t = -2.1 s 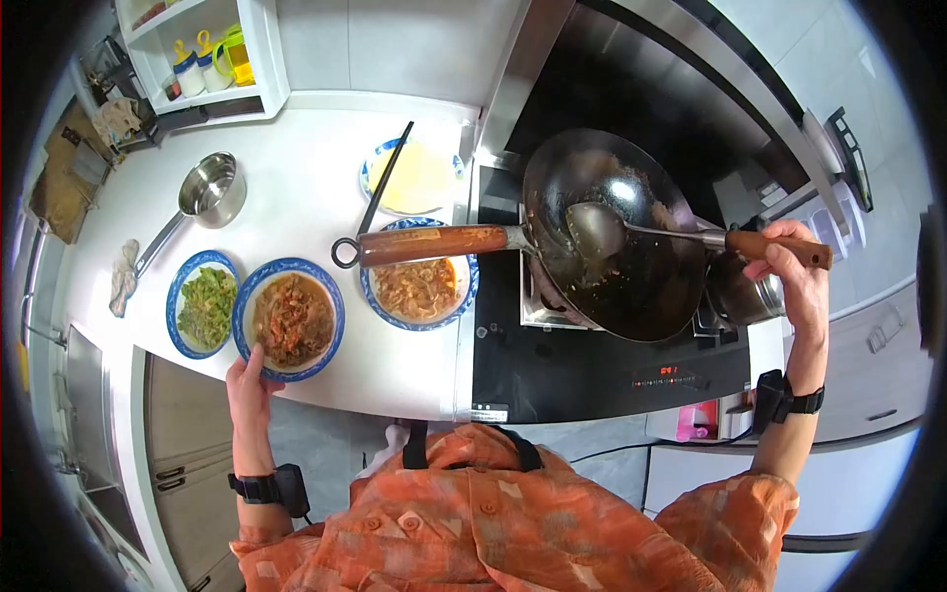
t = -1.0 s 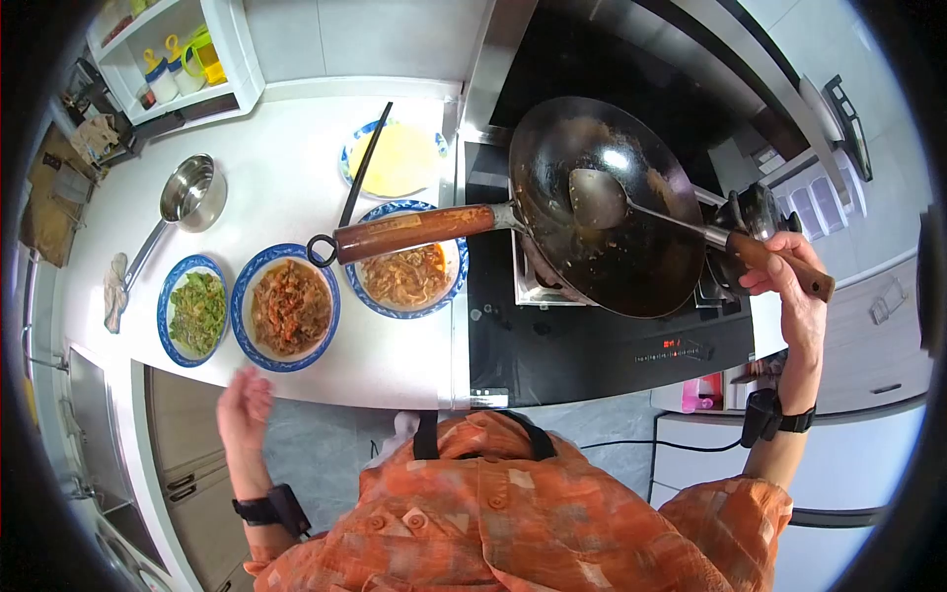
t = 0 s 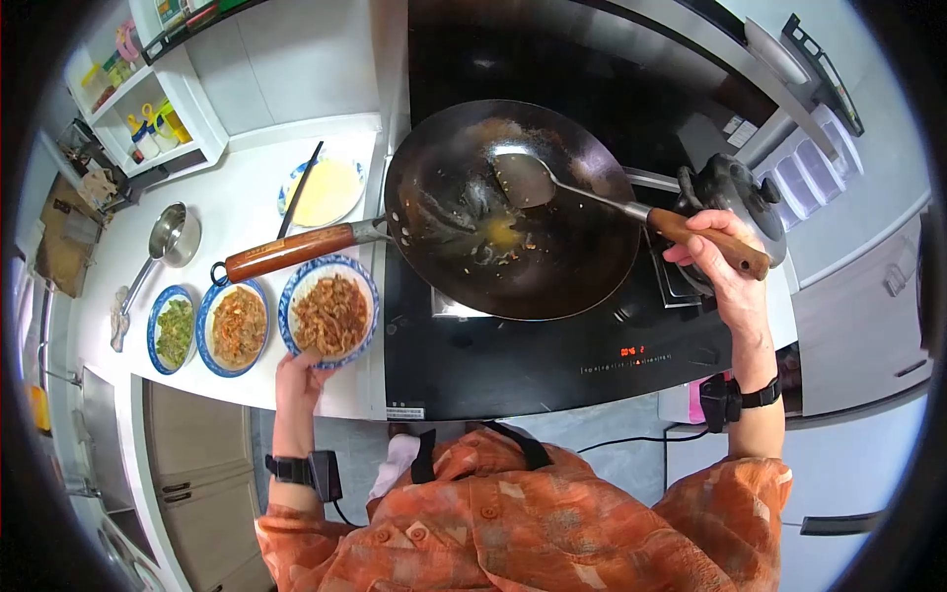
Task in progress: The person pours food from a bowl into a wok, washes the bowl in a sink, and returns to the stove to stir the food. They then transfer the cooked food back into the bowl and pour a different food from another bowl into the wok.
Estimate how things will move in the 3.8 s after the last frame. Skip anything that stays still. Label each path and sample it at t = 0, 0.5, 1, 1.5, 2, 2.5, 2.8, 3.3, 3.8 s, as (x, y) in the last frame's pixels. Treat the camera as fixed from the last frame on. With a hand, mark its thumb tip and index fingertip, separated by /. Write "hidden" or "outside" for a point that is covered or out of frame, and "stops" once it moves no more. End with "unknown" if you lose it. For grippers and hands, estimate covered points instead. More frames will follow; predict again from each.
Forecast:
blue-and-white patterned bowl: (329, 311) (357, 333) (470, 193) (484, 178) (477, 179) (471, 167) (474, 161) (475, 161) (450, 153)
metal spatula with wooden handle: (626, 207) (656, 215) (663, 221) (664, 216) (660, 256) (648, 207) (650, 235) (652, 253) (677, 234)
left hand: (314, 353)/(316, 336) (304, 386)/(299, 343) (439, 205)/(437, 197) (459, 169)/(463, 159) (465, 160)/(463, 142) (468, 143)/(453, 124) (475, 140)/(456, 118) (484, 139)/(458, 109) (435, 133)/(408, 115)
right hand: (695, 240)/(691, 225) (743, 259)/(736, 243) (743, 303)/(748, 284) (733, 296)/(739, 289) (725, 327)/(726, 320) (715, 288)/(717, 279) (707, 313)/(713, 310) (714, 321)/(719, 316) (743, 303)/(744, 296)

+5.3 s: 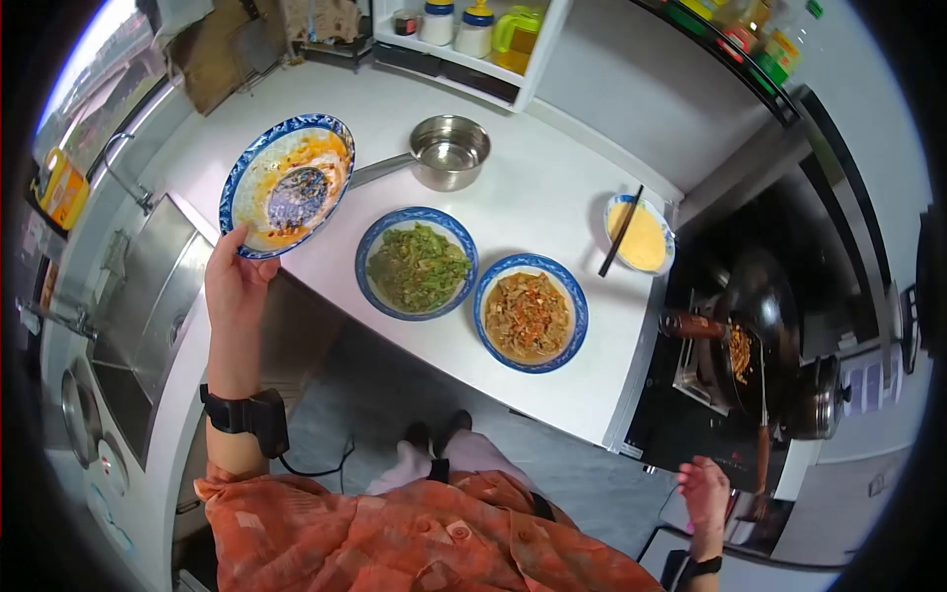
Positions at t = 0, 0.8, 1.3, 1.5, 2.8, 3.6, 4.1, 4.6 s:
blue-and-white patterned bowl: (287, 186) (270, 168) (317, 157) (320, 156) (325, 156) (314, 283) (505, 399) (514, 473)
small steel saucepan: (448, 152) (446, 150) (423, 140) (415, 136) (425, 131) (450, 145) stops
left hand: (244, 227)/(256, 220) (243, 190)/(246, 186) (292, 173)/(292, 168) (298, 173)/(298, 166) (296, 167)/(301, 169) (264, 317)/(280, 303) (462, 429)/(469, 402) (470, 489)/(475, 469)
right hand: (712, 461)/(699, 461) (374, 159)/(367, 165) (370, 183)/(373, 189) (362, 185)/(368, 191) (390, 168)/(394, 181) (648, 477)/(633, 482) (658, 471)/(638, 469) (646, 464)/(646, 473)

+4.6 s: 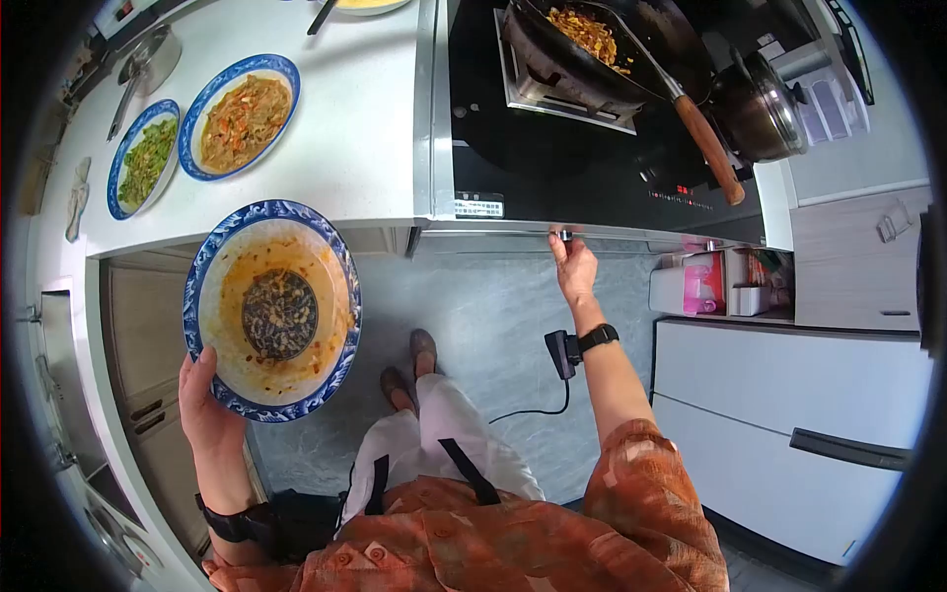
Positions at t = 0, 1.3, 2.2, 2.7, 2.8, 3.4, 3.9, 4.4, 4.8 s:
blue-and-white patterned bowl: (272, 311) (517, 103) (394, 258) (402, 252) (423, 236) outside outside outside outside
metal spatula with wooden handle: (673, 89) (673, 89) (673, 89) (673, 89) (673, 89) (688, 62) (746, 35) (735, 47) (739, 57)
silver stove knob: (567, 235) (652, 213) (550, 222) (551, 228) (548, 233) hidden hidden hidden hidden
left hand: (202, 355)/(213, 327) (345, 148)/(364, 127) (315, 303)/(321, 279) (323, 303)/(320, 271) (331, 291)/(328, 256) outside outside outside outside
right hand: (549, 235)/(564, 250) (722, 176)/(735, 133) (552, 221)/(544, 232) (544, 228)/(543, 233) (565, 252)/(566, 246) (734, 114)/(740, 88) (821, 86)/(813, 71) (809, 89)/(798, 76) (823, 95)/(809, 84)

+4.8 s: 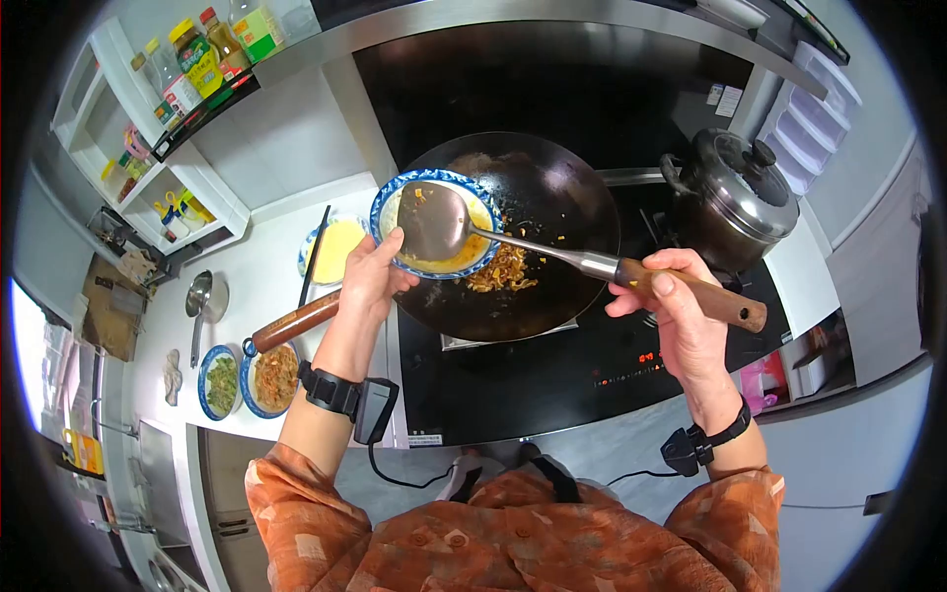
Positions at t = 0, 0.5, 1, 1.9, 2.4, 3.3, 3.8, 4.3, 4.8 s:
blue-and-white patterned bowl: (435, 225) (440, 217) (415, 214) (369, 399) (362, 378) stops
metal spatula with wooden handle: (582, 260) (599, 267) (638, 248) (579, 244) (562, 185) (541, 212) (578, 190) (542, 173) (520, 199)
left hand: (398, 229)/(402, 235) (422, 205)/(395, 191) (386, 209)/(360, 196) (326, 419)/(332, 403) (338, 397)/(343, 389) (297, 401)/(293, 387) (256, 359)/(260, 344) (251, 341)/(257, 330) (246, 325)/(253, 316)
right hand: (661, 278)/(650, 263) (648, 303)/(648, 283) (683, 229)/(679, 234) (614, 261)/(612, 247) (572, 215)/(570, 197) (529, 210)/(529, 195) (587, 176)/(590, 163) (541, 195)/(539, 180) (527, 224)/(523, 202)

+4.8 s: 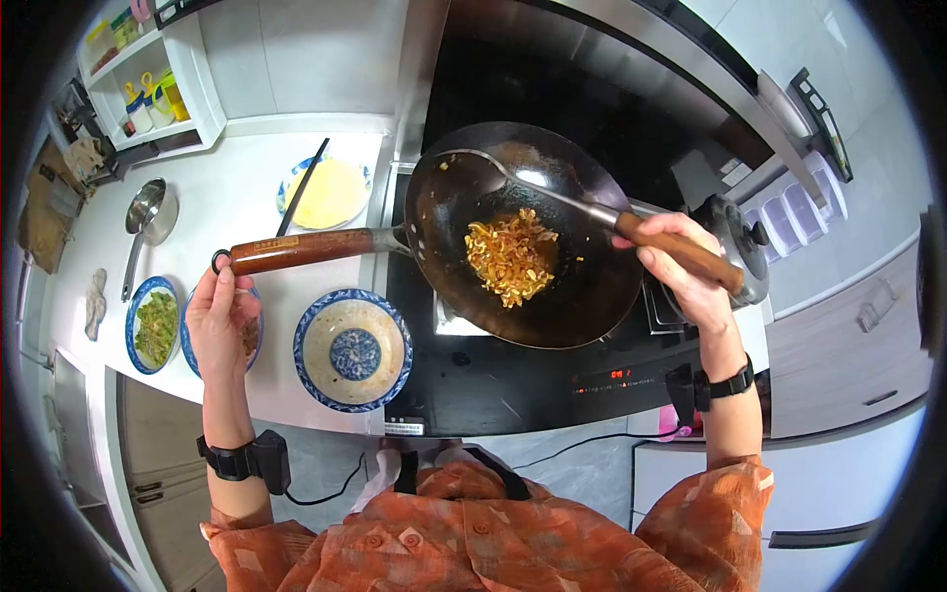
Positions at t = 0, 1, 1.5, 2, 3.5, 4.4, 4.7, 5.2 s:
blue-and-white patterned bowl: (352, 351) (352, 351) (352, 351) (352, 351) (352, 351) (343, 350) (345, 350) (343, 400)
metal spatula with wooden handle: (592, 212) (676, 227) (645, 193) (610, 170) (666, 216) (518, 282) (549, 253) (588, 193)
left hand: (223, 269)/(233, 256) (225, 268)/(233, 256) (225, 268)/(234, 255) (225, 269)/(235, 256) (228, 268)/(236, 254) (317, 371)/(325, 366) (318, 367)/(327, 361) (310, 414)/(318, 403)
right hand: (644, 253)/(642, 231) (736, 184)/(727, 197) (698, 158)/(690, 166) (654, 164)/(646, 157) (721, 160)/(715, 175) (535, 350)/(525, 323) (582, 309)/(572, 281) (652, 162)/(646, 162)

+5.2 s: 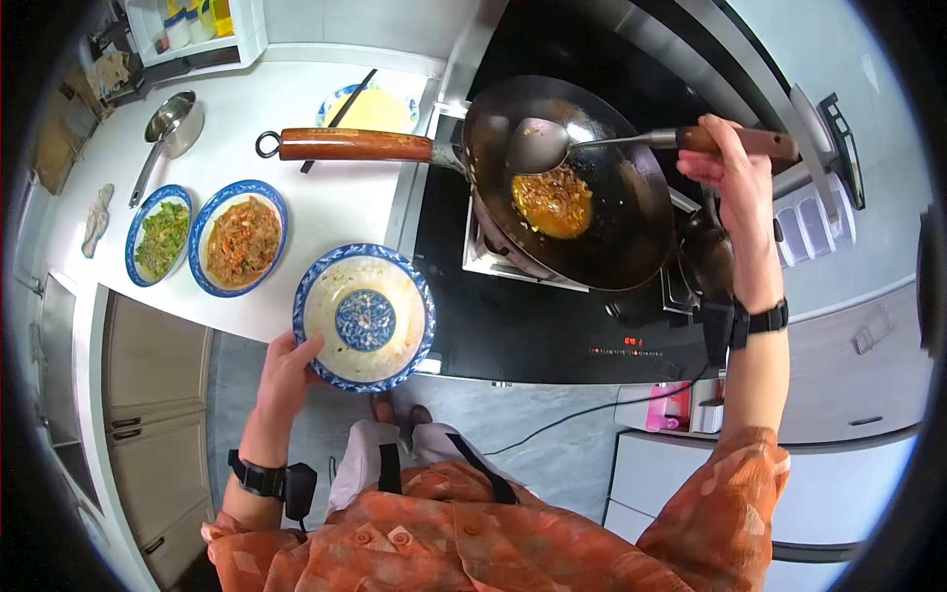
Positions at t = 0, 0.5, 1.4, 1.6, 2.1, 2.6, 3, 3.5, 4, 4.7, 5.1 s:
blue-and-white patterned bowl: (364, 318) (360, 374) (266, 421) (199, 445) (86, 473) hidden hidden hidden (68, 440) (73, 442) (70, 435)
metal spatula with wooden handle: (648, 139) (662, 178) (524, 247) (442, 253) hidden hidden hidden hidden hidden hidden hidden
gray mesh dishcloth: hidden hidden hidden hidden hidden hidden hidden hidden (75, 447) (82, 427) (77, 427)
left hand: (319, 337)/(328, 328) (319, 394)/(327, 383) (239, 438)/(243, 424) (188, 465)/(190, 447) (97, 491)/(99, 482) unknown
right hand: (712, 118)/(702, 122) (722, 165)/(709, 154) (511, 255)/(516, 239) (453, 289)/(443, 276) (89, 352)/(85, 344) unknown

